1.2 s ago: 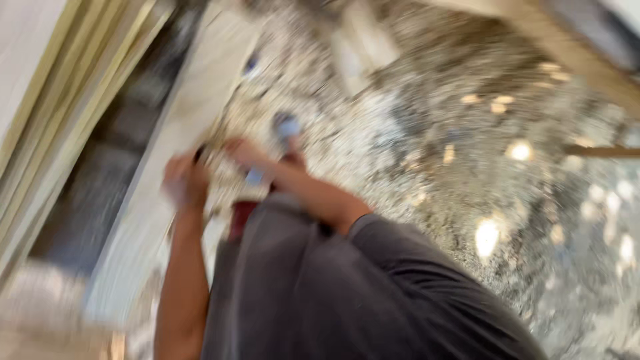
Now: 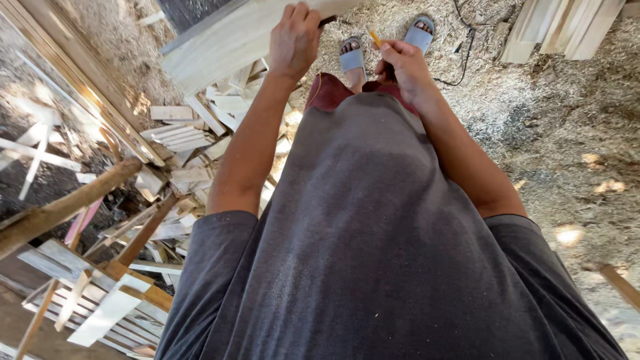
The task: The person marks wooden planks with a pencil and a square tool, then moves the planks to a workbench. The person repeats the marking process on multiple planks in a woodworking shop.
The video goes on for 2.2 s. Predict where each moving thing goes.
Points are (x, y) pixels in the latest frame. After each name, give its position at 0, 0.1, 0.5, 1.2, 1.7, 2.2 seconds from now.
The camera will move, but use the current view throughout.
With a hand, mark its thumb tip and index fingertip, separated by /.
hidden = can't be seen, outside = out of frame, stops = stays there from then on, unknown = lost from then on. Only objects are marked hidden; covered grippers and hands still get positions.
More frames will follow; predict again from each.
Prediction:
yellow pencil: (376, 40) (376, 37) (375, 28) (361, 19) (378, 51) (352, 46)
dark square tool: (327, 21) (336, 15) (340, 12) (339, 15) (302, 32) hidden
left hand: (320, 28)/(316, 24) (325, 24)/(323, 20) (331, 20)/(331, 10) (331, 20)/(331, 13) (297, 39)/(293, 35) (305, 35)/(299, 36)
right hand: (384, 47)/(375, 49) (383, 43)/(374, 46) (382, 34)/(374, 36) (365, 24)/(355, 27) (383, 60)/(375, 60) (358, 56)/(353, 57)

